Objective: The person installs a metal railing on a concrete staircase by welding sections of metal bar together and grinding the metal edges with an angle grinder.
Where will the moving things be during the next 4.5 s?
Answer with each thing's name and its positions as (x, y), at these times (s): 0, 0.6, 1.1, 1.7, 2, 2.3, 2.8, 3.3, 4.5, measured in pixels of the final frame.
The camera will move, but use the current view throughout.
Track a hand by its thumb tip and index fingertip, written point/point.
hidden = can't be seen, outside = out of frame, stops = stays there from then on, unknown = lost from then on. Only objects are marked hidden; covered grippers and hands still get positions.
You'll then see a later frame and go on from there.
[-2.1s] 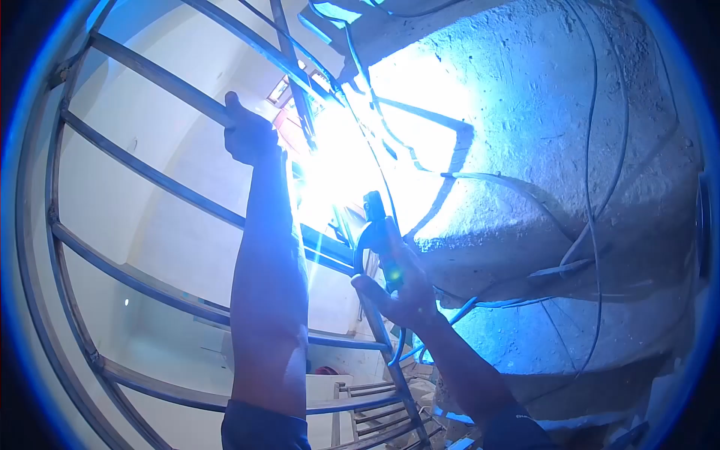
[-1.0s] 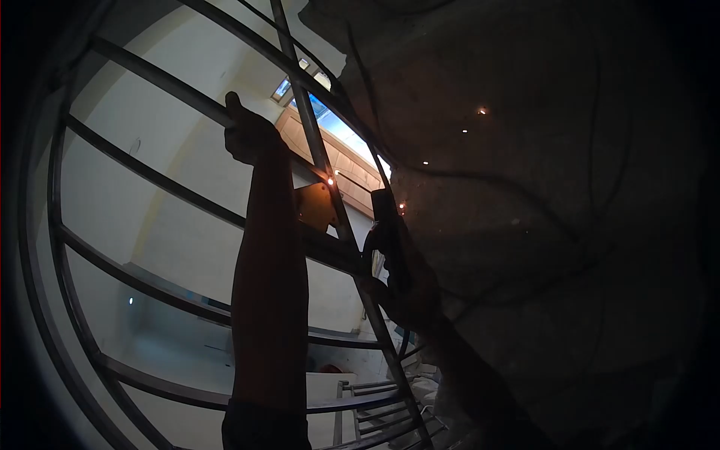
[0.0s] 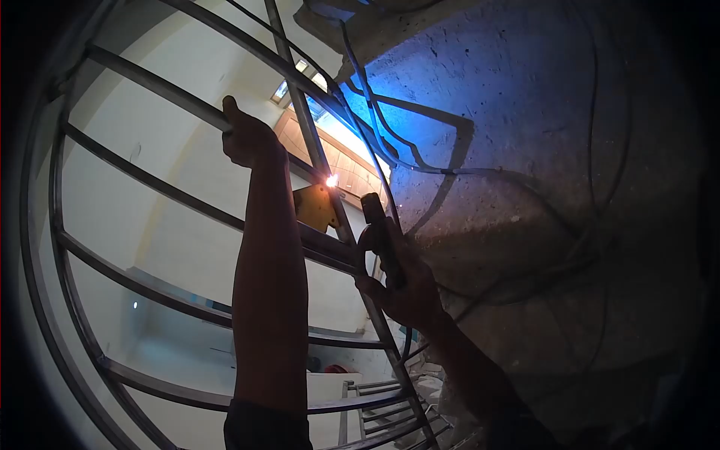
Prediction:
black welding electrode holder: (380, 240) (378, 234) (378, 233) (378, 230) (376, 230) (384, 227) (376, 228) stops

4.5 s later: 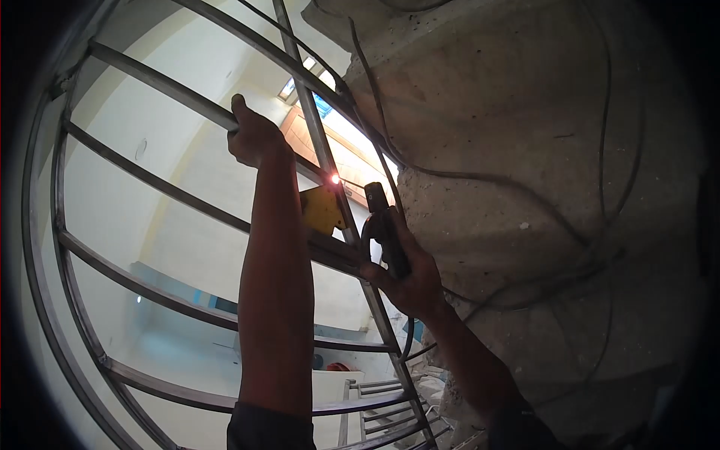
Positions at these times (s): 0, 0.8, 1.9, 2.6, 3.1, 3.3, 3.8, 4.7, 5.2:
black welding electrode holder: (386, 229) (385, 227) (384, 226) (473, 321) (582, 362) (599, 390) hidden hidden hidden
yellow magnetic welding square: (322, 209) (322, 209) (322, 209) (322, 209) (322, 209) (322, 209) hidden hidden (398, 374)
short square metal tube: (333, 247) (333, 247) (333, 247) (333, 247) (333, 247) (333, 247) (333, 247) (335, 267) (408, 394)
left hand: (237, 96)/(257, 120) (240, 95)/(257, 119) (238, 96)/(256, 120) (247, 112)/(241, 108) (243, 110)/(241, 121) (237, 115)/(242, 125) (328, 204)/(305, 198) (362, 204)/(342, 195) (396, 366)/(377, 349)
right hand: (360, 272)/(394, 204) (363, 269)/(396, 202) (360, 266)/(390, 201) (459, 357)/(488, 305) (575, 412)/(594, 339) (587, 439)/(611, 360) unknown

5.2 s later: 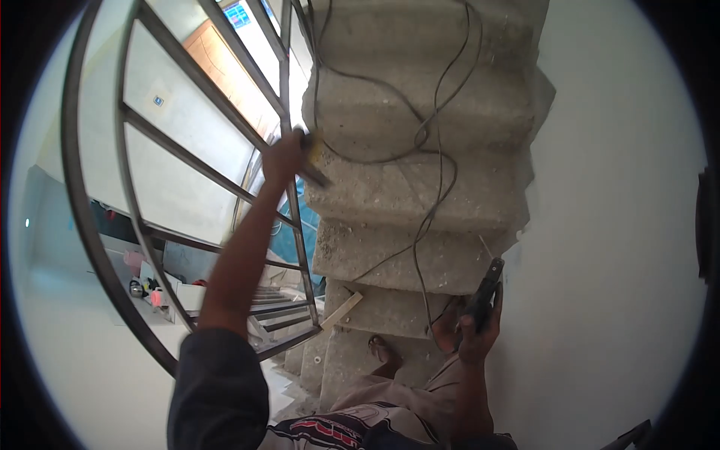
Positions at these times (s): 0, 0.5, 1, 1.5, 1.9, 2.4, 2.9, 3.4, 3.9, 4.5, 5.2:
black welding electrode holder: (484, 295) (572, 273) (340, 109) (308, 74) stops
yellow magnetic welding square: (314, 147) (325, 314) (331, 297) hidden hidden hidden hidden hidden hidden hidden hidden
short square metal tube: (314, 173) (332, 333) (338, 319) hidden hidden hidden hidden hidden hidden hidden hidden
left hand: (314, 142)/(300, 138) (321, 308)/(308, 308) (323, 294)/(313, 298) (352, 273)/(345, 277) unknown
right hand: (467, 318)/(499, 285) (513, 314)/(609, 251) (351, 151)/(337, 99) (320, 106)/(305, 72) unknown

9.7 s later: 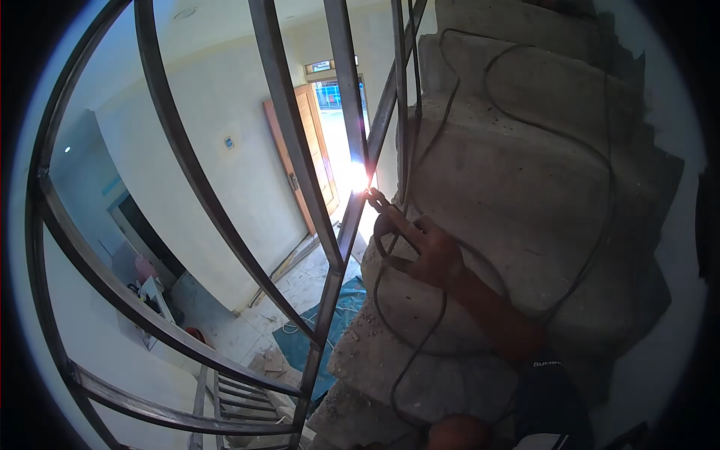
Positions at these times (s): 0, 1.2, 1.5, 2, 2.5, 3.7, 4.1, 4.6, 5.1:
black welding electrode holder: (394, 216) (395, 218) (394, 216) (397, 216) (396, 216) (553, 247) (506, 260) (611, 305) (607, 278)
yellow magnetic welding square: hidden hidden hidden hidden hidden outside (353, 439) outside outside
left hand: outside/(374, 444) outside/(380, 447) outside/(377, 446) outside/(374, 449) outside outside (357, 442)/(335, 435) outside unknown
right hand: (387, 266)/(392, 207) (390, 267)/(394, 214) (388, 265)/(394, 210) (389, 264)/(395, 209) (395, 262)/(397, 210) (537, 266)/(558, 235) (502, 265)/(518, 233) (595, 303)/(622, 290) unknown

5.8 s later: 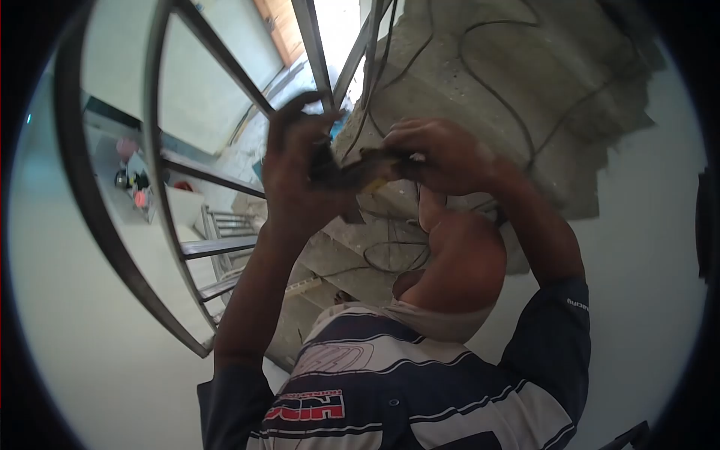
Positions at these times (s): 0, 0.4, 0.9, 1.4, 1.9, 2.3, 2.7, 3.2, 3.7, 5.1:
yellow magnetic welding square: (377, 174) (403, 61) (374, 35) (340, 38) (343, 63) (347, 64) (342, 68) (339, 72) stops
short square metal tube: (335, 186) (365, 62) (354, 44) (324, 48) (322, 68) (324, 71) (322, 72) stops
left hand: (376, 160)/(342, 112) (401, 67)/(369, 56) (380, 49)/(353, 26) (334, 66)/(295, 45) (341, 76)/(321, 74) (338, 83)/(320, 80) (338, 80)/(319, 78) (335, 85)/(317, 82) (335, 84)/(318, 82) (337, 75)/(314, 72)
right hand: (392, 175)/(382, 157) (409, 70)/(402, 54) (379, 23)/(374, 19) (346, 28)/(340, 24) (343, 50)/(339, 48) (355, 70)/(349, 72) (342, 55)/(337, 55) (341, 62)/(338, 57) stops

